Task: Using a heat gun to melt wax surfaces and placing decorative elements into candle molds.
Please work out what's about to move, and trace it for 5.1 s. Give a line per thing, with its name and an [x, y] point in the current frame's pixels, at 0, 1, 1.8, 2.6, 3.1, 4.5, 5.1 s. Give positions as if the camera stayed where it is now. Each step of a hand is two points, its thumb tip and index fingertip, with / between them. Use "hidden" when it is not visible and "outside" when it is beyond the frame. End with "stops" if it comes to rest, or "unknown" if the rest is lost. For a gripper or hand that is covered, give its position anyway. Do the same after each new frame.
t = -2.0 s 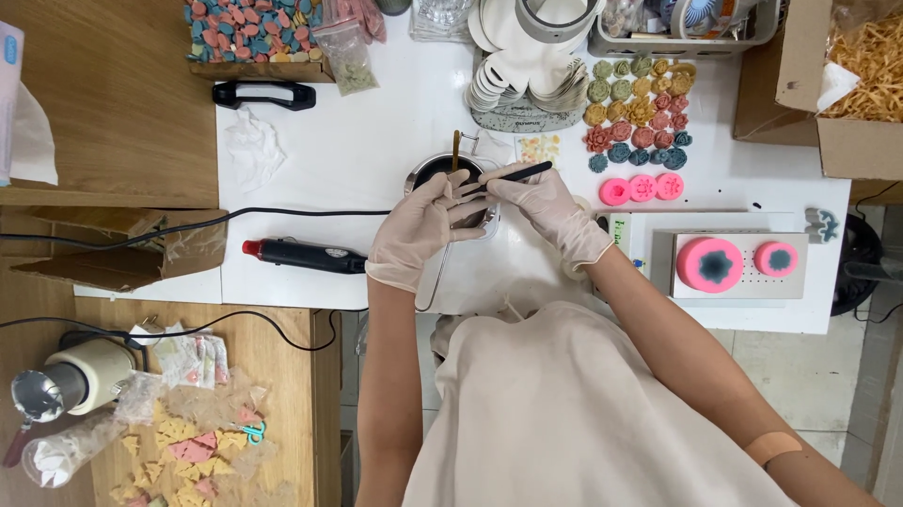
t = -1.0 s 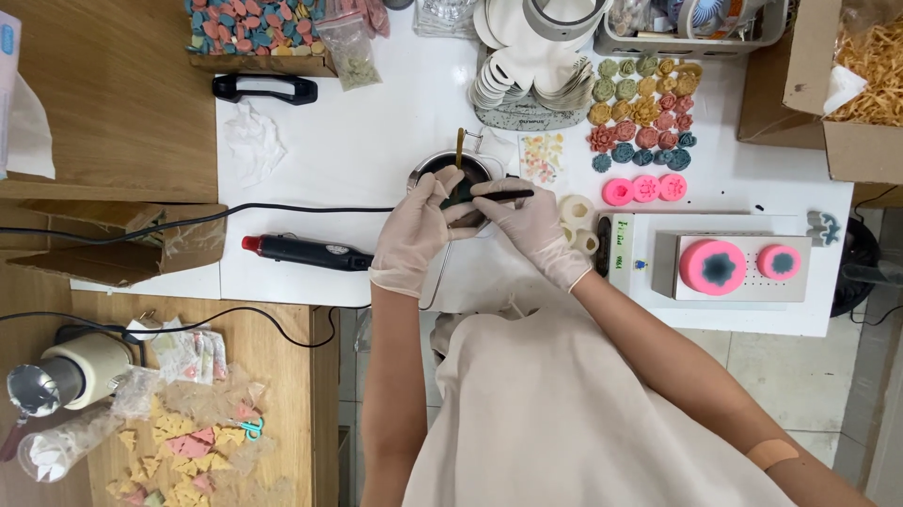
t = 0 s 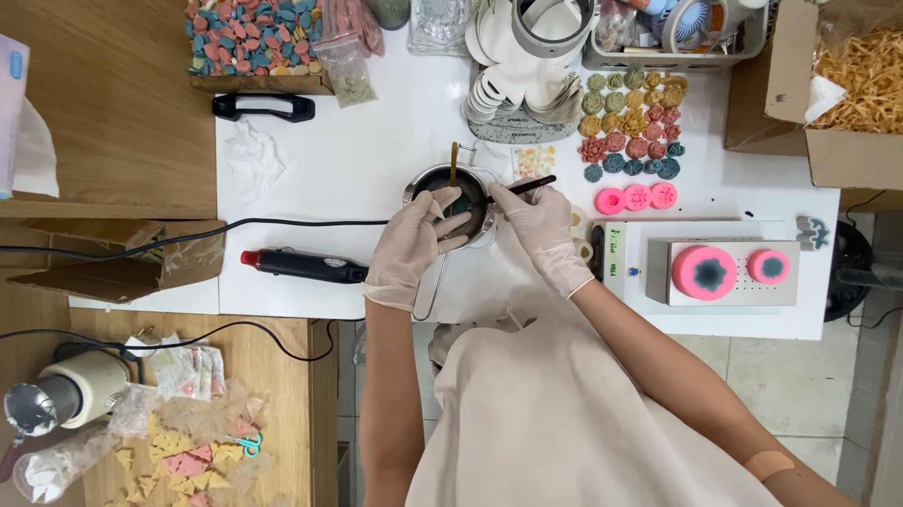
black tweezers: [525, 186] [511, 202] [530, 201] [561, 222] stops
small translucent silicone mold: [444, 200] [288, 278] [492, 274] hidden hidden [585, 181] [585, 181]
large pink mold with blue wax: [704, 273] [704, 273] [704, 273] [704, 273] [704, 273] [694, 251] [884, 306]
left hand: [425, 191]/[432, 213] [292, 273]/[283, 262] [504, 280]/[502, 270] [551, 193]/[545, 183] [592, 219]/[589, 190] [649, 256]/[630, 221] [697, 253]/[696, 216]
right hand: [497, 189]/[501, 199] [507, 222]/[509, 196] [530, 220]/[532, 215] [669, 321]/[669, 311] [776, 318]/[786, 303] [706, 281]/[690, 260] [874, 335]/[884, 282]

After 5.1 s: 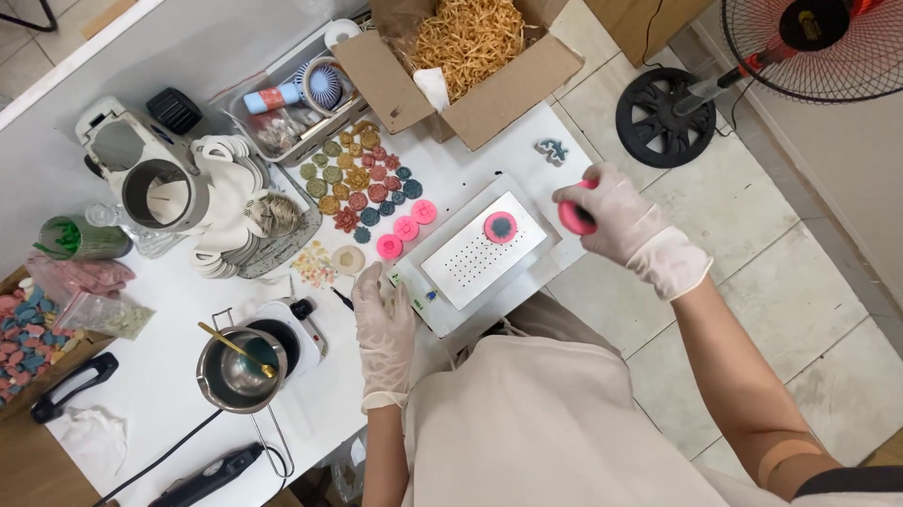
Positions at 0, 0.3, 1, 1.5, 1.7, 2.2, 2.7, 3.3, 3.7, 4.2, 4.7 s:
large pink mold with blue wax: [577, 211] [577, 196] [574, 179] stops
small pink mold with blue wax: [499, 227] [499, 227] [499, 227] [532, 210] [615, 198] [604, 208] [592, 208] stops
small pink flower mold: [406, 228] [406, 228] [406, 228] [406, 228] [406, 228] [406, 228] [406, 228] [406, 228] [400, 240] [470, 254] [461, 234]
steel melting pot: [240, 369] [240, 369] [240, 369] [240, 369] [240, 369] [240, 369] [240, 369] [240, 369] [240, 369] [242, 363] [294, 326]
gold spoon: [236, 349] [236, 349] [236, 349] [236, 349] [236, 349] [236, 349] [236, 349] [236, 349] [236, 349] [236, 349] [292, 304]
left hand: [403, 289]/[378, 266] [414, 300]/[396, 275] [420, 295]/[402, 272] [430, 293]/[413, 269] [428, 294]/[411, 269] [418, 287]/[399, 267] [413, 316]/[396, 307] [407, 354]/[392, 347] [381, 395]/[367, 386] [235, 431]/[285, 409] [274, 397]/[313, 417]
right hand: [586, 239]/[553, 200] [578, 216]/[568, 181] [545, 210]/[560, 174] [519, 232]/[537, 197] [595, 211]/[619, 188] [587, 220]/[609, 194] [632, 152]/[634, 136] [414, 234]/[398, 223] [402, 243]/[398, 233] [462, 283]/[459, 242] [434, 284]/[449, 230]

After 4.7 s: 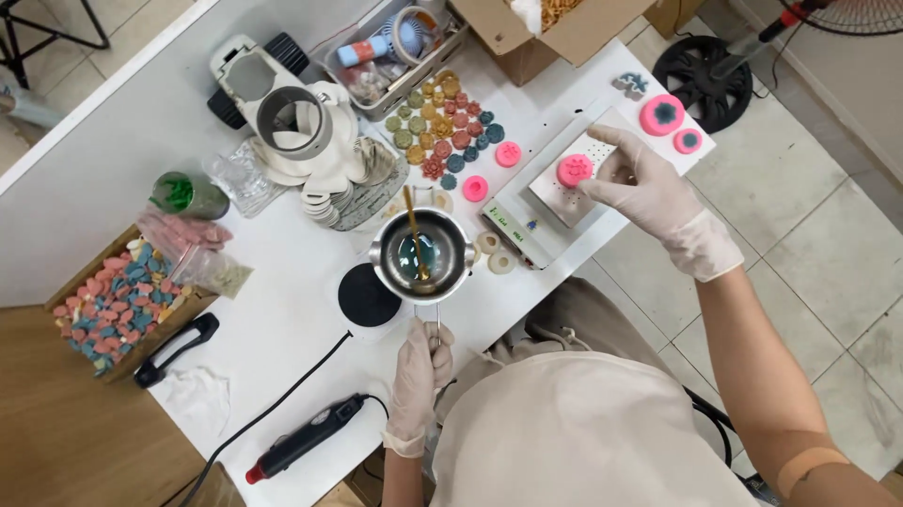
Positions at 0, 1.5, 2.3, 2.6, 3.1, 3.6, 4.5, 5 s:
steel melting pot: [422, 253] [575, 127] [547, 123] [548, 121] [547, 122] [559, 124] [547, 122] [554, 120]
gold spoon: [416, 234] [608, 147] [620, 148] [627, 144] [620, 129] [595, 144] [622, 147] [619, 131]
left hand: [413, 320]/[449, 342] [557, 200]/[558, 228] [533, 194]/[536, 219] stops
right hand: [585, 184]/[590, 134] [665, 123]/[639, 137] [686, 127]/[658, 138] [680, 135]/[662, 140] [687, 112]/[660, 121] [654, 121]/[627, 135] [677, 136]/[658, 143] [689, 116]/[661, 124]

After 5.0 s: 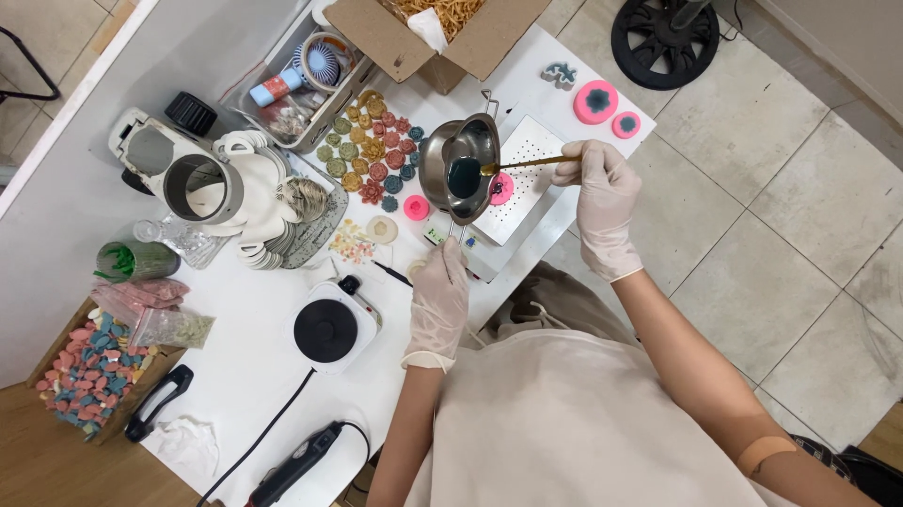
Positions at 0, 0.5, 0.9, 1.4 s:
gold spoon: [531, 163] [520, 169] [534, 173] [538, 180]
right hand: [590, 145]/[568, 153] [571, 143]/[546, 159] [588, 149]/[567, 161] [591, 169]/[573, 175]

